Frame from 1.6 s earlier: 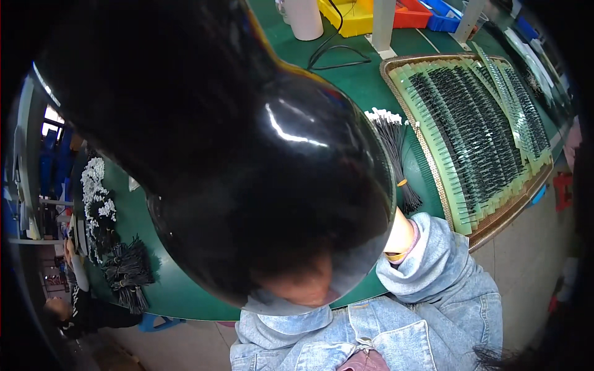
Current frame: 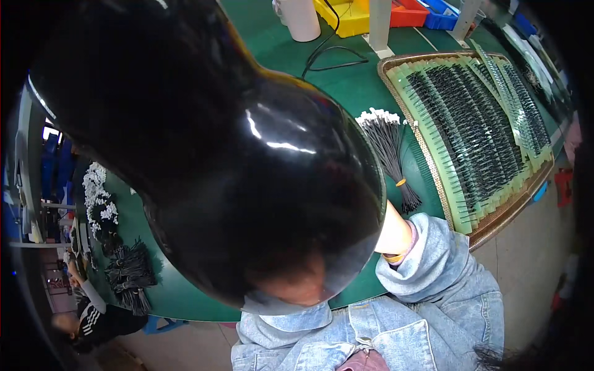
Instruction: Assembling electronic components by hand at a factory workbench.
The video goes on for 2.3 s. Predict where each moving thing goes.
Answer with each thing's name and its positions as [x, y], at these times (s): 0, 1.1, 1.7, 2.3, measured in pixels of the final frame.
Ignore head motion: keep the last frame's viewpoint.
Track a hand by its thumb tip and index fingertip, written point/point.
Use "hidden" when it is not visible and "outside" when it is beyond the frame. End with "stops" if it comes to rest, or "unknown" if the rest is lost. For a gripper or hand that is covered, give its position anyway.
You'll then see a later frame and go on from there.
left hand: [302, 237]/[286, 216] [313, 231]/[297, 211] [321, 242]/[300, 219] [317, 234]/[295, 213]
right hand: [322, 228]/[309, 204] [332, 209]/[316, 198] [320, 215]/[312, 208] [327, 222]/[324, 217]

